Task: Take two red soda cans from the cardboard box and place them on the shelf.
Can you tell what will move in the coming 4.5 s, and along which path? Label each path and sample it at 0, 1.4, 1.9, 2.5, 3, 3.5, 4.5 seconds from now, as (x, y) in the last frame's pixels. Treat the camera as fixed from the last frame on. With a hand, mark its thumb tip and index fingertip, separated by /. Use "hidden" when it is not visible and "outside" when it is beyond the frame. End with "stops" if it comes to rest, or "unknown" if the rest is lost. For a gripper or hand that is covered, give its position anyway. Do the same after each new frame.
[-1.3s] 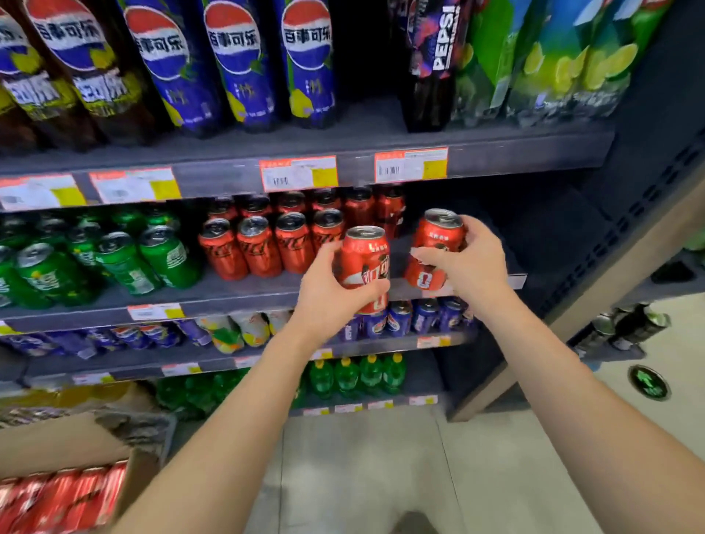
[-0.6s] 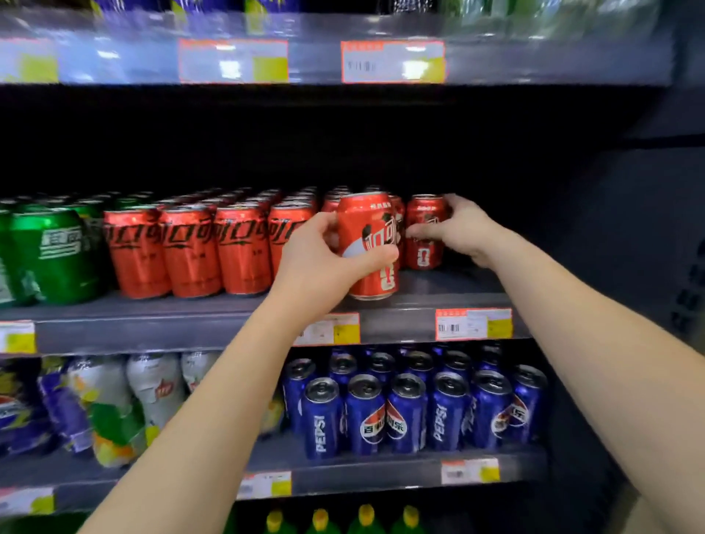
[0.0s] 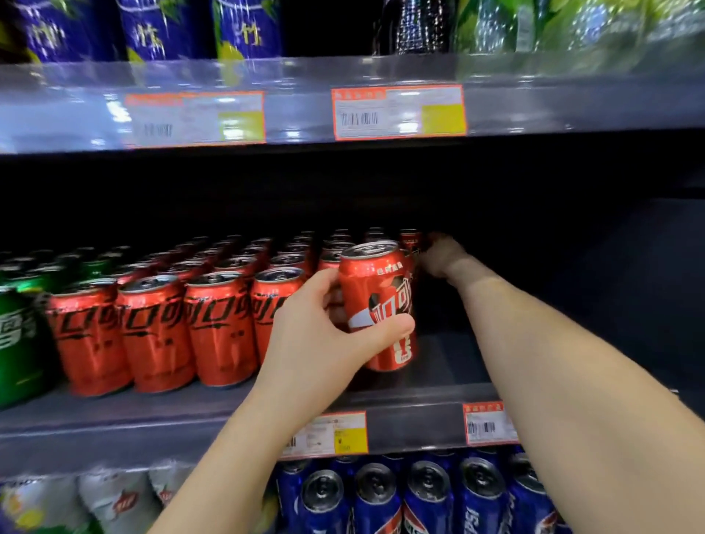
red soda can: (411, 249) hidden (425, 234) (425, 234) hidden hidden hidden
red soda can: (378, 305) (454, 283) (438, 277) (419, 263) (421, 262) (421, 262) hidden
left hand: (410, 327)/(378, 280) (427, 294)/(384, 229) (413, 309)/(388, 245) (401, 313)/(379, 250) (405, 302)/(384, 242) (400, 304)/(379, 271) unknown
right hand: (401, 258)/(421, 242) (442, 281)/(440, 260) (418, 293)/(428, 264) (403, 279)/(416, 260) (441, 251)/(450, 227) (454, 308)/(441, 275) unknown

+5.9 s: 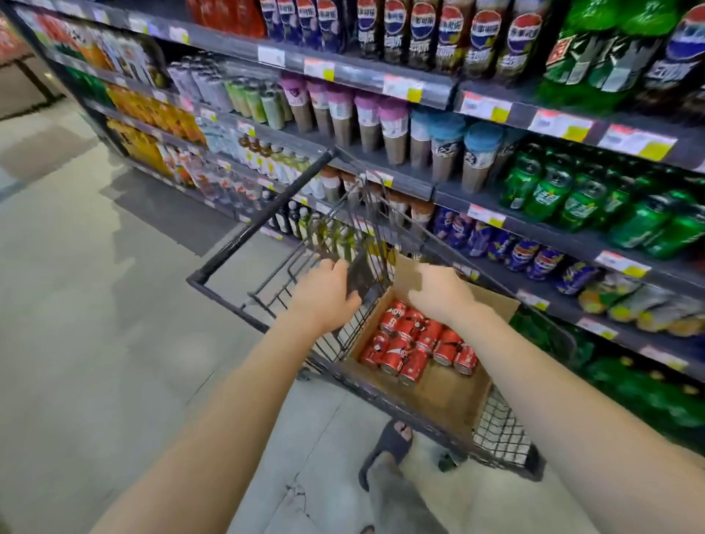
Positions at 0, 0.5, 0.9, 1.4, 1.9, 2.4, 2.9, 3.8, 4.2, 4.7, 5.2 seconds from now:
red soda can: (413, 367) (413, 367) (413, 367) (414, 366) (422, 359) (481, 275) outside outside outside outside outside
red soda can: (394, 356) (394, 356) (394, 356) (397, 355) (398, 341) (443, 253) (630, 232) outside outside outside outside
left hand: (357, 289)/(345, 266) (405, 307)/(395, 302) (410, 342)/(398, 331) (408, 355)/(392, 340) (410, 347)/(398, 326) (453, 267)/(455, 237) (644, 260)/(657, 198) outside outside outside outside
right hand: (410, 291)/(413, 281) (433, 308)/(436, 316) (426, 341)/(430, 349) (409, 353)/(420, 355) (411, 346)/(430, 346) (462, 267)/(497, 265) (702, 262)/outside outside outside outside outside

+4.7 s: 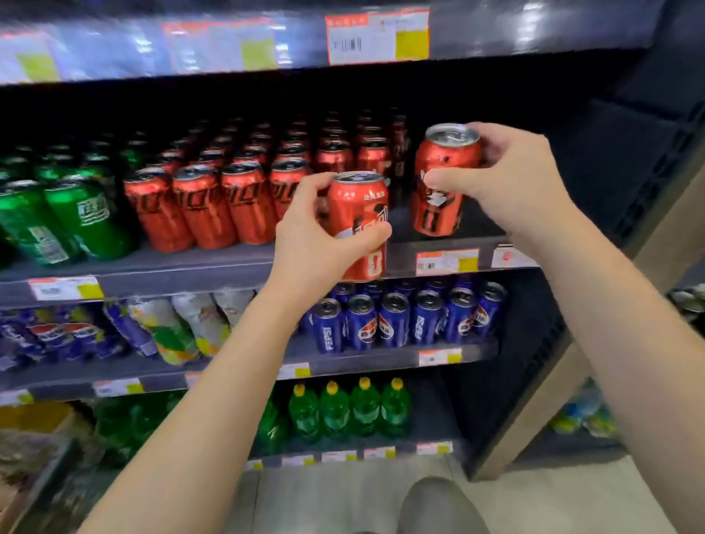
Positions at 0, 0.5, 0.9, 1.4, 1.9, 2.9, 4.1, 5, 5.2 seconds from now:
red soda can: (445, 179) (426, 200) (417, 182) (408, 164) hidden hidden hidden hidden hidden
red soda can: (359, 225) (366, 239) (370, 223) (368, 212) (380, 209) (414, 177) (414, 168) stops
left hand: (386, 227)/(344, 179) (393, 231)/(356, 191) (394, 215)/(361, 175) (390, 208)/(358, 169) (404, 206)/(373, 164) (364, 194)/(350, 141) (371, 191)/(356, 152) unknown
right hand: (427, 182)/(438, 144) (404, 193)/(420, 159) (401, 175)/(419, 150) (395, 157)/(415, 134) (392, 158)/(388, 169) (400, 169)/(425, 144) (407, 156)/(414, 115) unknown

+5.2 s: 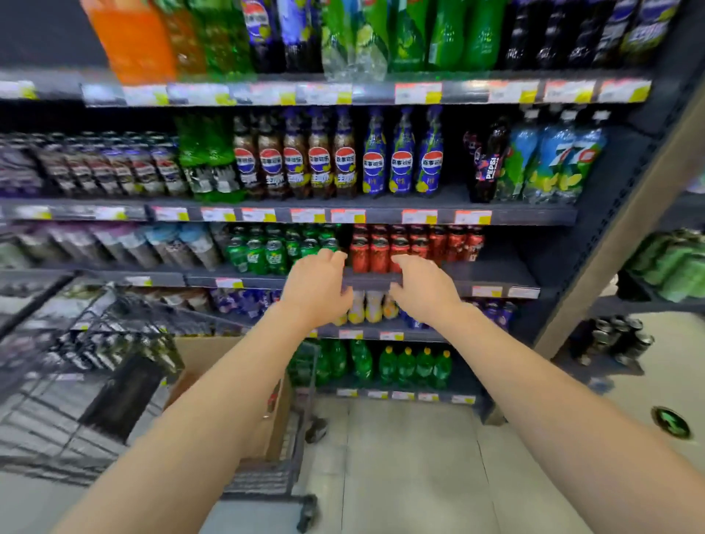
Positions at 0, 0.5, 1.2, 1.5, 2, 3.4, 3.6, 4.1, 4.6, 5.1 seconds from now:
red soda can: hidden (268, 400) (268, 400) (268, 400) (268, 400) (238, 368) (231, 342) (275, 283) (427, 273) (505, 262)
red soda can: hidden (249, 400) (249, 400) (249, 400) (249, 400) (212, 367) (203, 336) (239, 271) (372, 272) (446, 263)
left hand: (353, 285)/(344, 255) (151, 335)/(144, 308) (146, 351)/(142, 343) (185, 358)/(182, 354) (242, 392)/(236, 393) (213, 371)/(208, 355) (202, 345)/(198, 324) (236, 281)/(238, 251) (380, 288)/(369, 248) (457, 278)/(444, 241)
right hand: (393, 282)/(395, 254) (213, 312)/(217, 282) (184, 340)/(196, 331) (222, 359)/(231, 359) (255, 382)/(266, 382) (221, 365)/(244, 353) (211, 343)/(240, 326) (252, 285)/(287, 266) (407, 277)/(431, 253) (493, 264)/(515, 240)

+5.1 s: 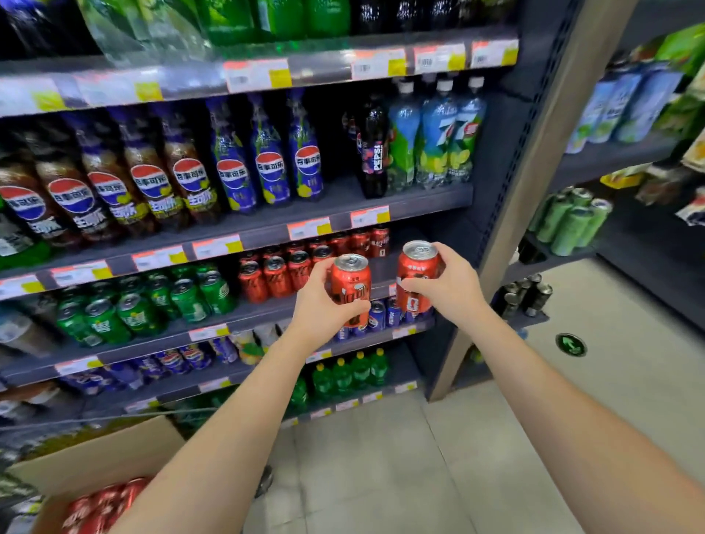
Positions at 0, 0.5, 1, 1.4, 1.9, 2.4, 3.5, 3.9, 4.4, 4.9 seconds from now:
red soda can: (418, 276) (415, 258) (411, 252) (403, 241) (393, 223) (384, 208) hidden hidden (385, 208) (385, 208)
red soda can: (351, 290) (370, 265) (371, 273) (378, 278) (379, 266) (375, 265) (386, 264) (402, 261) (402, 234) (391, 223)
left hand: (367, 308)/(342, 264) (384, 277)/(364, 247) (383, 275)/(362, 256) (388, 280)/(372, 261) (388, 271)/(373, 248) (385, 272)/(373, 248) (396, 267)/(382, 244) (392, 272)/(375, 243) (374, 268)/(364, 246) (371, 267)/(364, 246)
right hand: (404, 283)/(422, 249) (405, 264)/(412, 243) (403, 260)/(411, 236) (395, 249)/(404, 224) (386, 231)/(395, 210) (380, 216)/(388, 207) (394, 256)/(391, 251) (396, 259)/(400, 249) (394, 236)/(405, 219) (383, 230)/(392, 213)

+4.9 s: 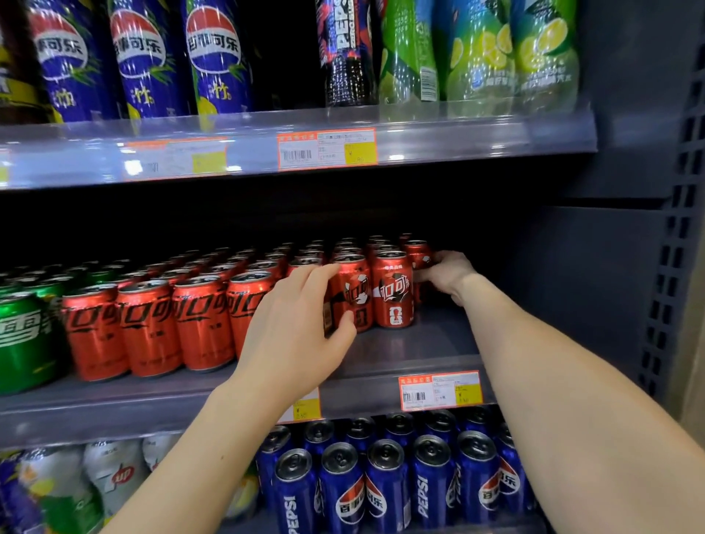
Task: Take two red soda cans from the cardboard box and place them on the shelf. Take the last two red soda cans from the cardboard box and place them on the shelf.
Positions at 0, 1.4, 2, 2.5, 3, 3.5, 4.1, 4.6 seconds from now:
left hand: (350, 310)/(336, 260) (377, 344)/(359, 300) (311, 322)/(301, 296) unknown
right hand: (404, 280)/(424, 260) (438, 317)/(435, 280) (391, 296)/(386, 272) unknown

